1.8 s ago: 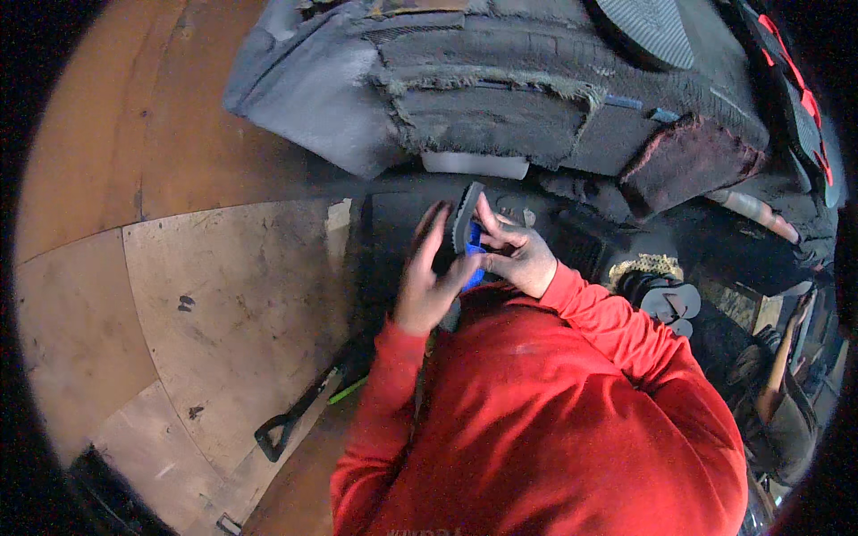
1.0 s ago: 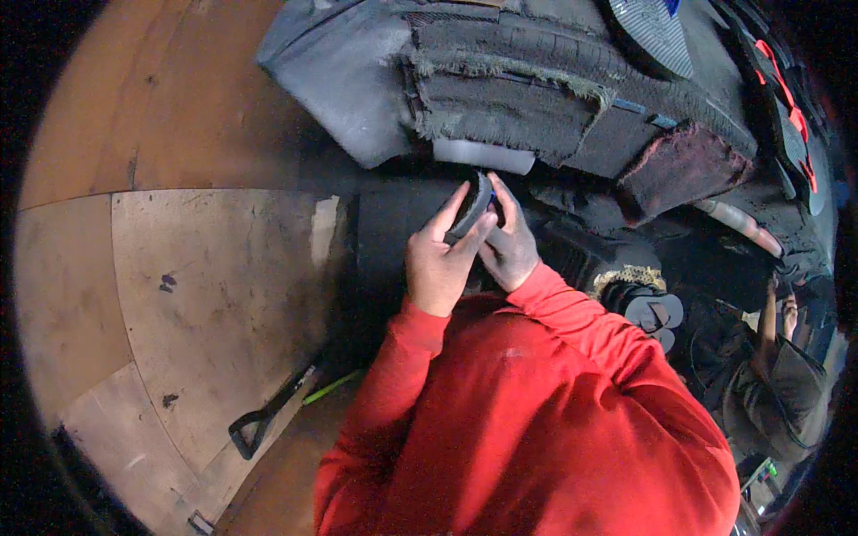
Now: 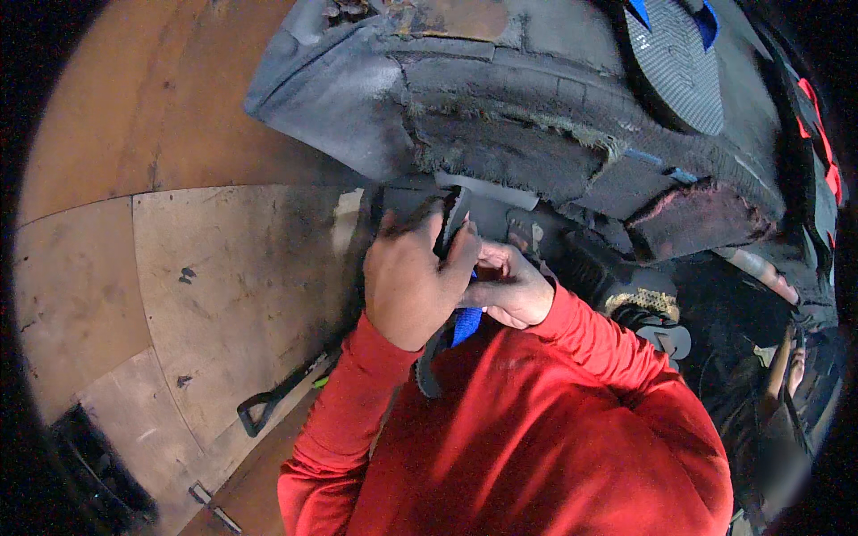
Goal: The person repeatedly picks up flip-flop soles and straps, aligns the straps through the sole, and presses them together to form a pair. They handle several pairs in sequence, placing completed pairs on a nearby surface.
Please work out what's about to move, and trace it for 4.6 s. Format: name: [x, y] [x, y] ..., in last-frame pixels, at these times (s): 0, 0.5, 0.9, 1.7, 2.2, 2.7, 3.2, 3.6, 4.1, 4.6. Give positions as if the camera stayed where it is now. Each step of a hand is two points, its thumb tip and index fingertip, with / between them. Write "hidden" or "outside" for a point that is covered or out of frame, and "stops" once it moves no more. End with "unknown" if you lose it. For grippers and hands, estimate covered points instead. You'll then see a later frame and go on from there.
black flip-flop with blue straps: [453, 306] [466, 293] [495, 237] [450, 299] [496, 234] [472, 224] [489, 229] [474, 235] [456, 226] [488, 232]
left hand: [463, 227]/[454, 210] [487, 227]/[475, 226] [490, 260]/[483, 216] [468, 250]/[464, 232] [487, 257]/[484, 215] [481, 221]/[465, 204] [492, 212]/[487, 203] [462, 251]/[450, 220] [467, 217]/[456, 201] [487, 216]/[475, 208]
right hand: [456, 303]/[431, 254] [477, 272]/[457, 231] [496, 269]/[482, 230] [466, 285]/[452, 248] [497, 266]/[489, 222] [465, 275]/[462, 247] [498, 264]/[488, 232] [500, 257]/[517, 219] [482, 213]/[466, 207] [502, 222]/[483, 221]

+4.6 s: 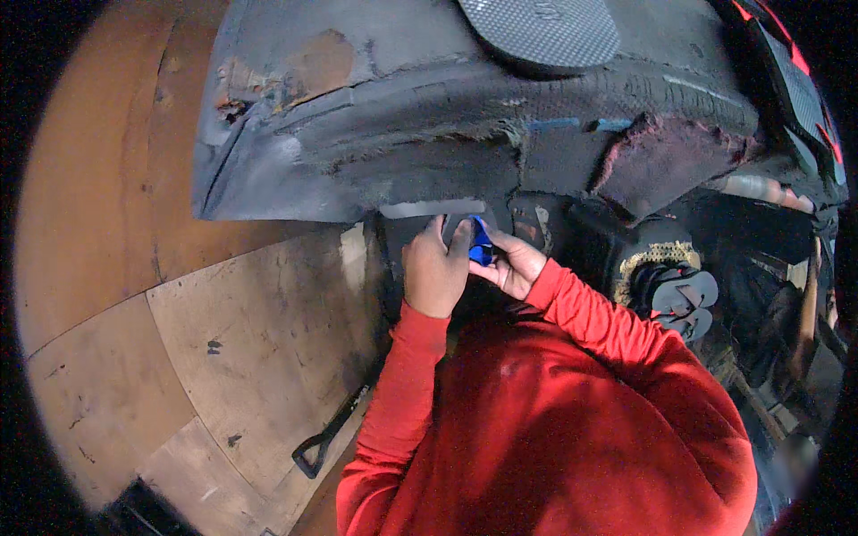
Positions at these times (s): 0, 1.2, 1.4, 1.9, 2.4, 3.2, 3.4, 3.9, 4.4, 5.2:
black flip-flop with blue straps: [468, 239] [434, 265] [444, 288] [450, 279] [473, 281] [459, 275] [467, 270] [473, 279] [445, 291] [452, 241]
left hand: [458, 225]/[447, 220] [427, 289]/[415, 269] [435, 346]/[416, 325] [461, 273]/[433, 227] [480, 293]/[452, 237] [471, 243]/[466, 212] [471, 250]/[471, 207] [474, 321]/[465, 249] [450, 275]/[432, 226] [457, 251]/[438, 220]
right hand: [480, 224]/[464, 228] [457, 251]/[445, 235] [461, 286]/[475, 222] [461, 268]/[459, 212] [475, 270]/[464, 210] [470, 227]/[455, 219] [477, 224]/[462, 215] [482, 294]/[467, 226] [451, 321]/[448, 217] [471, 270]/[448, 248]

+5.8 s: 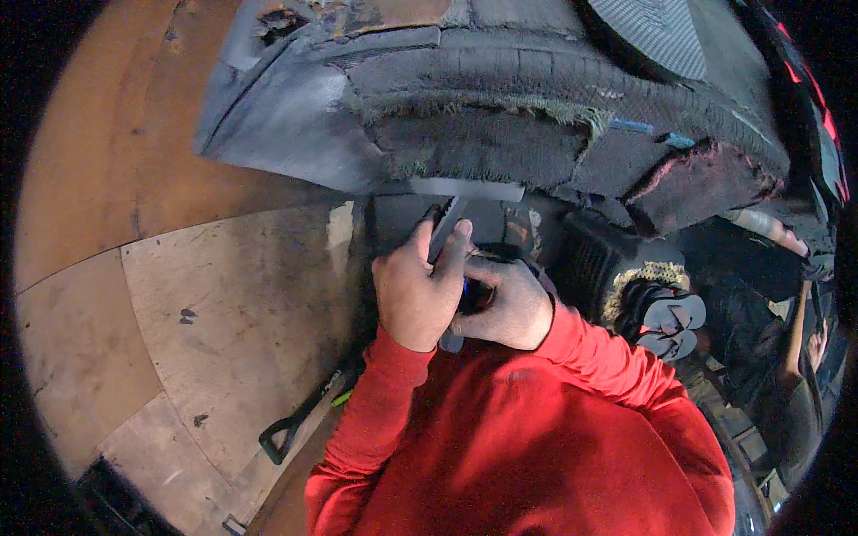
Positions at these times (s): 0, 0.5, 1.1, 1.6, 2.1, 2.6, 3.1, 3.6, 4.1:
black flip-flop with blue straps: [453, 261] [471, 229] [448, 239] [514, 235] [464, 227] [487, 223] [387, 286] [520, 226] [429, 278]
left hand: [464, 229]/[451, 227] [473, 232]/[467, 206] [459, 230]/[443, 214] [472, 235]/[474, 210] [474, 212]/[461, 201] [434, 245]/[432, 225] [319, 360]/[313, 314] [472, 257]/[466, 224] [409, 352]/[388, 330]
right hand: [457, 326]/[444, 267] [493, 283]/[473, 239] [450, 309]/[449, 266] [504, 264]/[483, 230] [470, 284]/[465, 236] [478, 271]/[443, 244] [392, 369]/[340, 359] [569, 216]/[551, 200] [478, 244]/[457, 216]

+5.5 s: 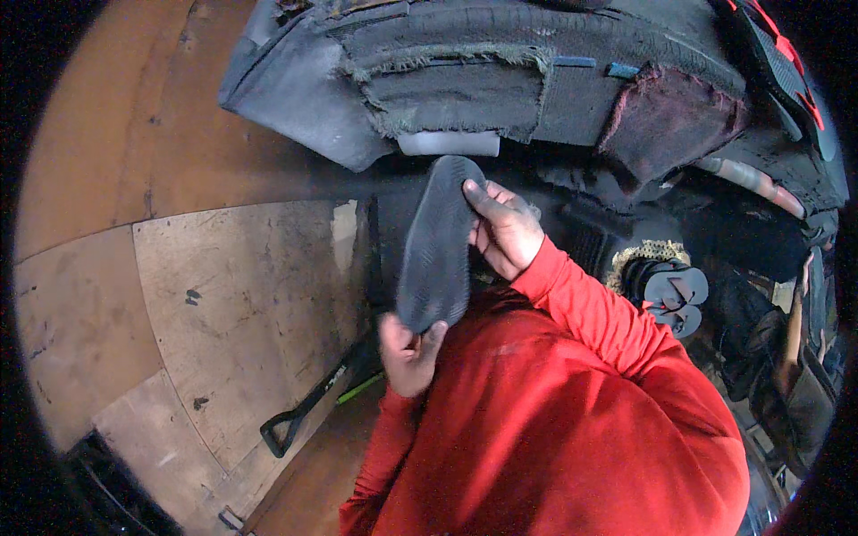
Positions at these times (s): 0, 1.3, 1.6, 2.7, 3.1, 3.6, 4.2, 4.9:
black flip-flop with blue straps: [437, 245] [492, 272] [486, 248] [498, 173] [451, 191] [400, 221] [378, 1] outside
black flip-flop with blue straps: outside outside outside outside outside outside outside [618, 81]
left hand: [432, 319]/[404, 298] [412, 244]/[430, 219] [443, 224]/[448, 216] [426, 190]/[414, 177] [367, 221]/[361, 206] [390, 317]/[342, 289] [473, 212]/[415, 161] [464, 180]/[419, 118]
right hand: [474, 185]/[454, 185] [545, 269]/[531, 227] [513, 262]/[513, 217] [486, 243]/[463, 191] [451, 256]/[420, 207] [478, 282]/[434, 275] [593, 45]/outside [597, 184]/[582, 142]

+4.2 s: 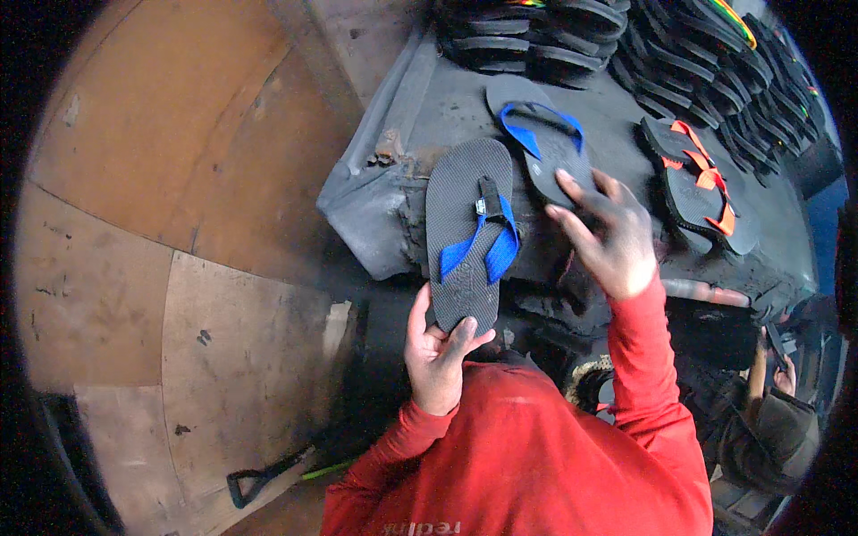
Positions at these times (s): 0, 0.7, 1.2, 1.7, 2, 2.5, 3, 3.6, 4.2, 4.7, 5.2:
black flip-flop with blue straps: [472, 234] [495, 230] [520, 220] [635, 425] [623, 426] [611, 411] [621, 397] stops
black flip-flop with blue straps: [540, 138] [564, 238] [560, 239] [637, 374] [646, 412] [639, 402] [644, 396] stops
black flip-flop with orange straps: [708, 208] [708, 208] [708, 208] [708, 208] [708, 208] [708, 208] [708, 208] [708, 208] [656, 317] [465, 347] [448, 325]
left hand: [468, 321]/[432, 282] [465, 299]/[443, 255] [534, 249]/[514, 234] [602, 390]/[618, 389] [624, 412]/[630, 413] [611, 373]/[622, 360] [592, 369]/[588, 355] [647, 328]/[642, 311] [599, 368]/[598, 329] [472, 324]/[468, 310] [462, 294]/[452, 292]
right hand: [556, 218]/[566, 177] [550, 307]/[544, 279] [536, 309]/[532, 275] [620, 419]/[640, 412] [614, 434]/[638, 433] [612, 423]/[626, 420] [622, 420]/[650, 413] [601, 384]/[621, 365] [676, 335]/[658, 295] [467, 366]/[487, 313] [444, 344]/[444, 316]

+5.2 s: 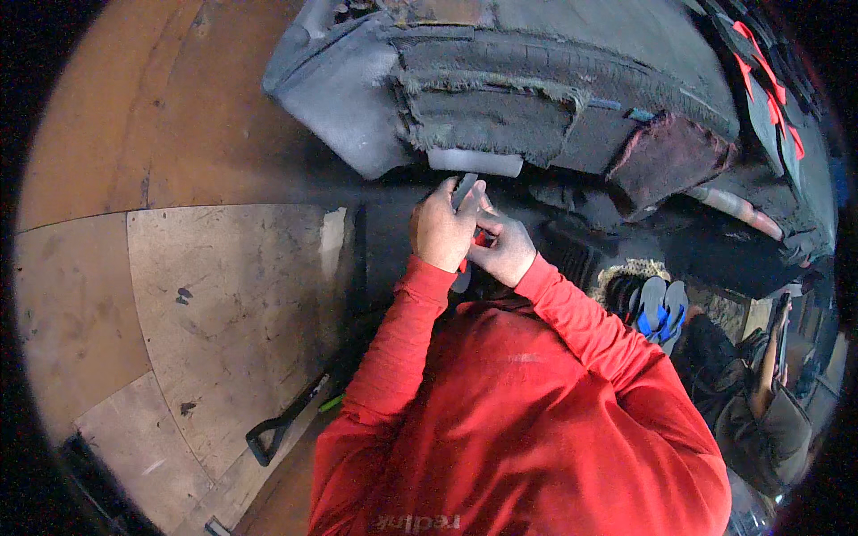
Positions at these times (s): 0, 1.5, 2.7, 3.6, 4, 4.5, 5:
black flip-flop with orange straps: [468, 230] [470, 213] [468, 206] [460, 246] [463, 214] [494, 202] [458, 247]
left hand: [481, 188]/[465, 186] [482, 199]/[475, 188] [460, 233]/[441, 198] [435, 304]/[410, 269] [464, 245]/[435, 202] [468, 205]/[461, 195] [423, 295]/[397, 268]
right hand: [460, 251]/[457, 216] [486, 248]/[477, 215] [462, 204]/[441, 215] [472, 223]/[452, 211] [456, 197]/[438, 193] [500, 212]/[483, 230] [479, 229]/[486, 205]

